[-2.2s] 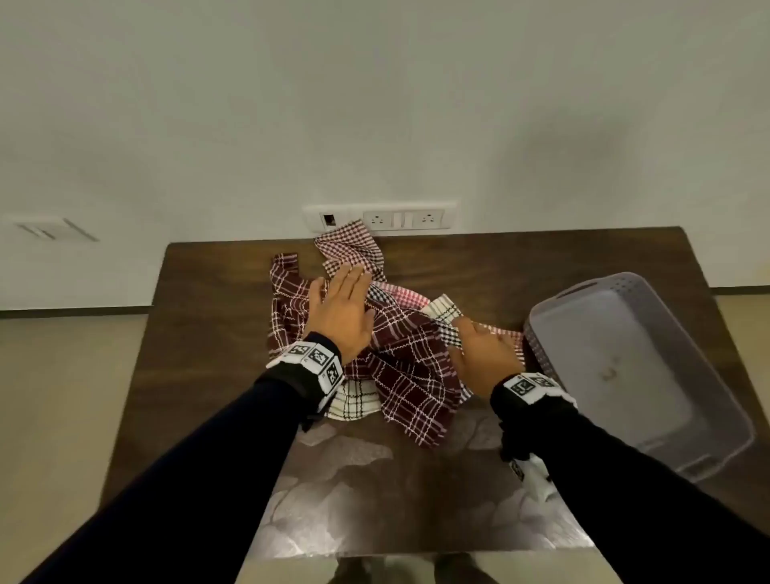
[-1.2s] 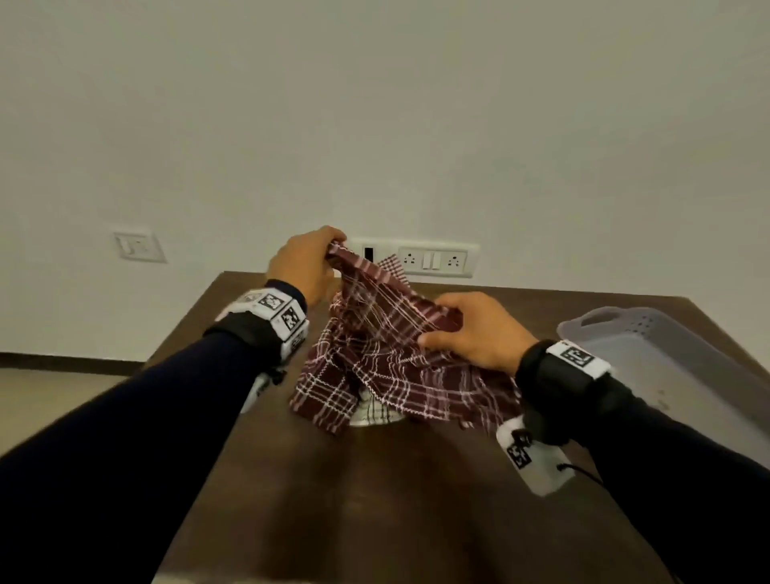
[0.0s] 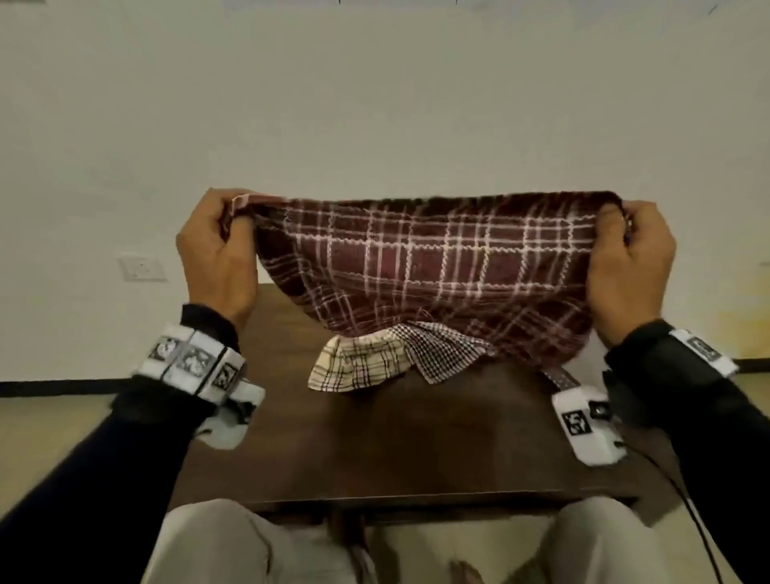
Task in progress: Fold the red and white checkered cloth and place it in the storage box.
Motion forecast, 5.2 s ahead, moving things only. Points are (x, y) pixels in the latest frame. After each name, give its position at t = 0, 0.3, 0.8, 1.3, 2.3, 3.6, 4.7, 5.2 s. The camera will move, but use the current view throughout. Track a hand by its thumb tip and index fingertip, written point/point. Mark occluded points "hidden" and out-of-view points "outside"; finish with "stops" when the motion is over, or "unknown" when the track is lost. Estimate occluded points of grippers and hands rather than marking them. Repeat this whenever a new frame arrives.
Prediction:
maroon plaid cloth: (427, 271) (416, 398) (387, 396) (334, 407) (417, 219) (411, 380) (422, 395) (422, 395)
black and white gingham cloth: (443, 349) (443, 349) (377, 315) (290, 325) (323, 334) (253, 319) (247, 335) (257, 333)
cream plaid cloth: (359, 361) (359, 361) (355, 332) (237, 366) (262, 377) (205, 367) (260, 373) (268, 384)
maroon and white gingham cloth: (359, 272) (359, 272) (359, 272) (304, 288) (216, 307) stops
pinkish-red and white checkered cloth: (406, 304) (406, 304) (404, 305) (304, 312) (284, 310) stops
left hand: (241, 219)/(260, 203) (299, 312)/(313, 310) (339, 335)/(354, 338) (269, 344)/(286, 344) (285, 175)/(296, 168) (326, 365)/(313, 325) (319, 323)/(306, 317) (403, 371)/(384, 346)
right hand: (614, 208)/(600, 216) (514, 317)/(513, 329) (378, 345)/(413, 306) (282, 364)/(307, 331) (535, 167)/(545, 157) (441, 431)/(440, 376) (463, 444)/(442, 388) (517, 337)/(524, 327)

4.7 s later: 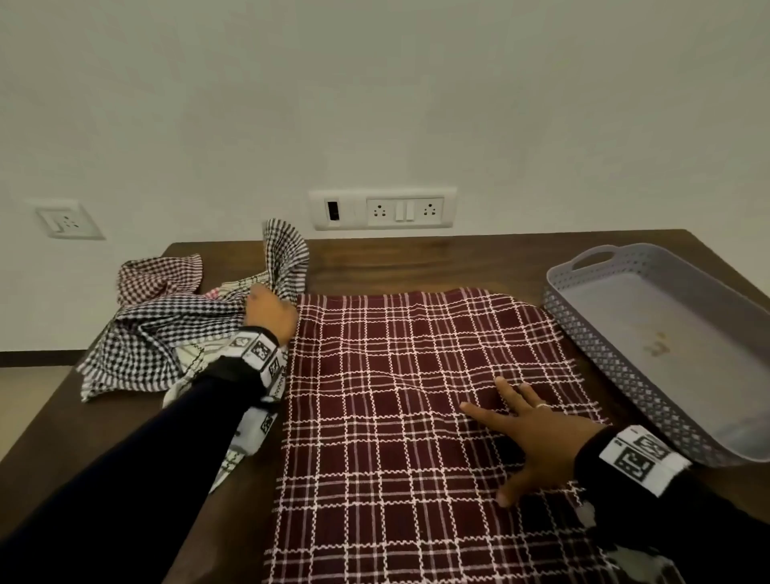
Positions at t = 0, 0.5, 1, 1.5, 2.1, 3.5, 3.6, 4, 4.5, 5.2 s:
maroon plaid cloth: (427, 409) (427, 409) (441, 411) (434, 409) (440, 405) (448, 398) (451, 402) (450, 413) (457, 398) (477, 441)
black and white gingham cloth: (192, 319) (208, 316) stops
cream plaid cloth: (211, 373) (224, 397) stops
gray plastic storage basket: (668, 344) (682, 341) (704, 334) stops
left hand: (290, 305)/(273, 295) (409, 373)/(382, 334) (412, 381)/(385, 339) (417, 374)/(391, 329) (406, 397)/(379, 328) outside/(421, 458) outside/(407, 460) (355, 551)/(393, 493) (336, 379)/(312, 378) (307, 428)/(308, 427)
right hand: (497, 504)/(465, 405) (580, 331)/(590, 316) (531, 315)/(546, 306) (466, 333)/(472, 298) (499, 337)/(533, 310) (445, 527)/(462, 453) (488, 538)/(516, 455) outside/(579, 495) (609, 394)/(609, 384) (660, 410)/(643, 403)

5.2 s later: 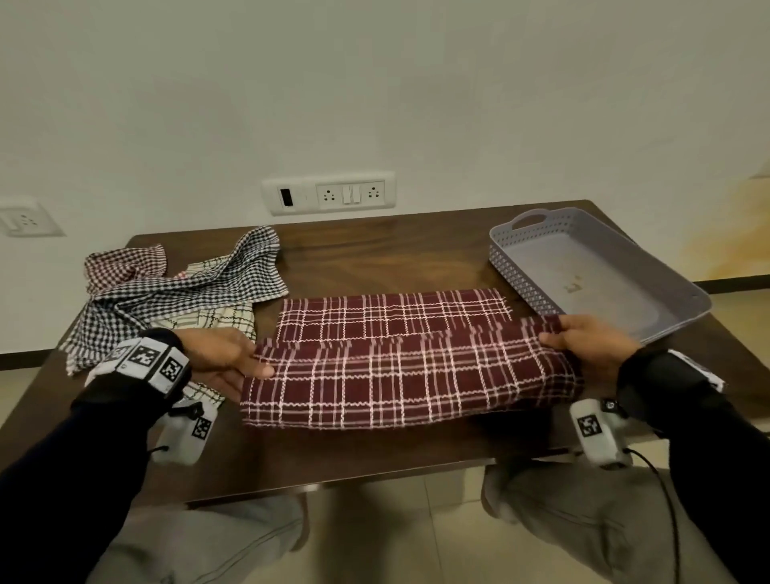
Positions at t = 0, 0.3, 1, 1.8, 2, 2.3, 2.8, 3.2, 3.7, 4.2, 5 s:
maroon plaid cloth: (407, 367) (397, 355) (394, 341) (396, 342) (396, 342) (396, 342) (396, 342) (400, 350) (405, 359) (352, 368) (356, 366)
left hand: (271, 369)/(272, 372) (299, 340)/(289, 347) (286, 328)/(291, 297) (382, 361)/(373, 325) (377, 363)/(360, 325) (386, 365)/(367, 334) (334, 364)/(313, 342) (334, 387)/(300, 354) (347, 359)/(325, 372) (281, 310)/(289, 344) (335, 339)/(325, 338)
right hand: (539, 332)/(530, 330) (495, 314)/(511, 297) (510, 308)/(492, 288) (375, 346)/(380, 314) (414, 338)/(436, 307) (430, 351)/(453, 318) (485, 351)/(505, 328) (506, 340)/(517, 341) (494, 318)/(510, 319) (327, 346)/(336, 321) (347, 381)/(349, 356)

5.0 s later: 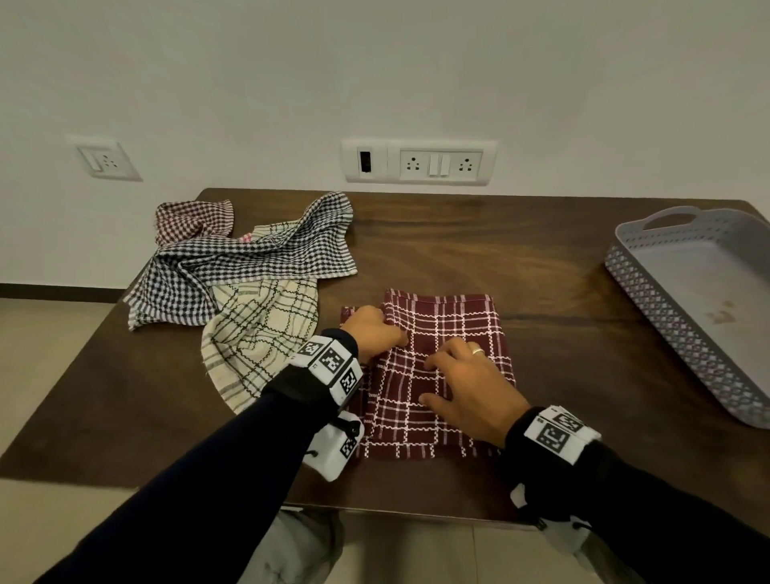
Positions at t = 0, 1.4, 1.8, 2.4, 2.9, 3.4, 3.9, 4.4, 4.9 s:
maroon plaid cloth: (427, 371) (415, 371) (413, 372) (418, 372) (420, 374) (452, 388) (448, 390) (450, 391) (447, 418)
left hand: (410, 337)/(396, 333) (357, 347)/(363, 343) (364, 343)/(353, 337) (416, 370)/(382, 331) (444, 389)/(391, 333) (478, 409)/(440, 347) (464, 417)/(425, 335) (459, 449)/(428, 356) (387, 502)/(432, 445)
right hand: (420, 392)/(424, 360) (359, 446)/(359, 437) (355, 451)/(351, 442) (362, 503)/(365, 424) (428, 468)/(483, 446) (468, 423)/(490, 370) (449, 372)/(475, 325) (457, 416)/(495, 352) (529, 579)/(501, 506)

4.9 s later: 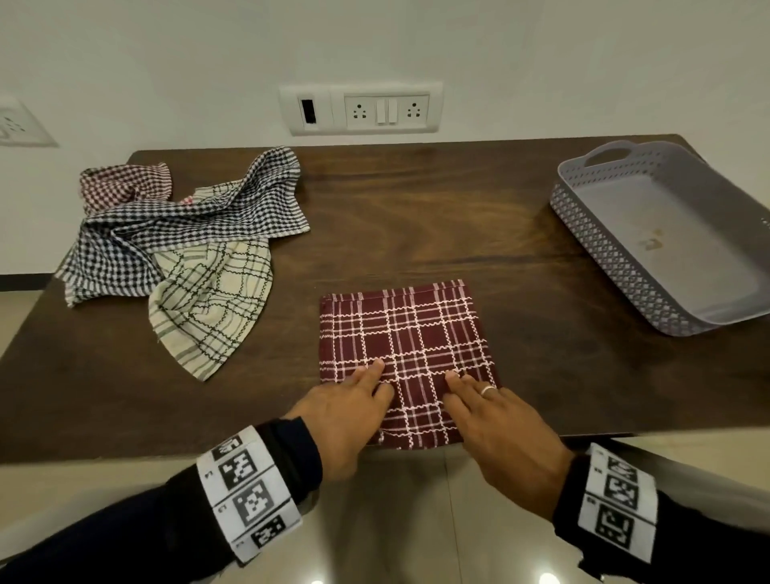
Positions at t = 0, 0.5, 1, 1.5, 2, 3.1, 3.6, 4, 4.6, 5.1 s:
maroon plaid cloth: (405, 359) (404, 335) (402, 325) (404, 320) (405, 316) (409, 313) (412, 333) (412, 332) (415, 337) (418, 327)
left hand: (350, 437)/(391, 384) (335, 329)/(339, 323) (338, 294)/(325, 288) (349, 305)/(318, 279) (353, 301)/(335, 270) (413, 319)/(352, 273) (402, 324)/(370, 249) (396, 334)/(410, 314) (371, 329)/(394, 340) (403, 293)/(391, 323)
right hand: (482, 485)/(456, 429) (470, 317)/(467, 307) (461, 288)/(467, 291) (466, 281)/(476, 287) (465, 284)/(479, 285) (411, 337)/(454, 280) (415, 383)/(445, 372) (437, 438)/(424, 324) (424, 371)/(442, 381) (440, 312)/(450, 332)

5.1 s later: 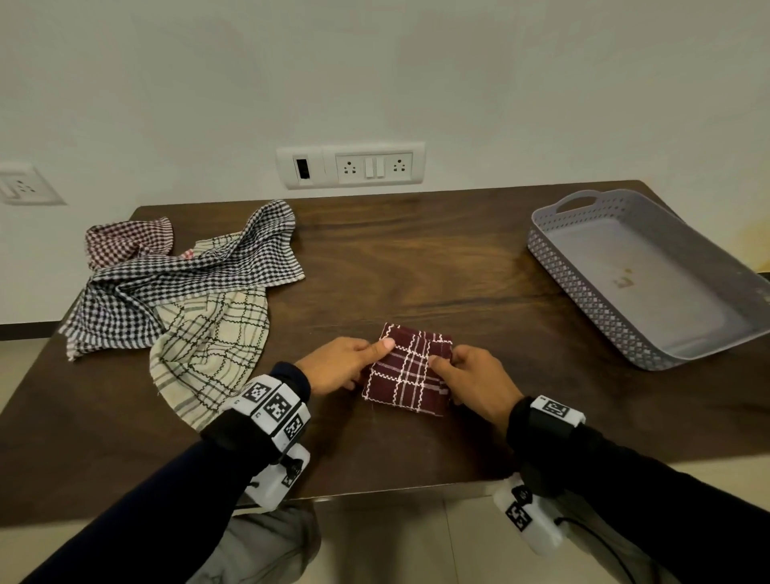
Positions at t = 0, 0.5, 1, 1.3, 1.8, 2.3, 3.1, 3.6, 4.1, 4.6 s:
maroon plaid cloth: (409, 370) (409, 372) (413, 368) (416, 367) (411, 366) (411, 355) (421, 301) (417, 287) (416, 278) (413, 280)
left hand: (394, 339)/(383, 367) (389, 341)/(373, 364) (437, 372)/(424, 333) (451, 384)/(427, 336) (447, 384)/(416, 328) (405, 321)/(392, 322) (390, 251)/(395, 271) (374, 234)/(390, 262) (374, 225)/(385, 254) (368, 227)/(375, 254)
right hand: (429, 356)/(439, 374) (437, 343)/(439, 376) (444, 345)/(437, 373) (440, 346)/(462, 365) (431, 366)/(441, 364) (423, 343)/(431, 324) (432, 245)/(423, 283) (449, 226)/(434, 258) (450, 215)/(436, 241) (432, 243)/(418, 265)

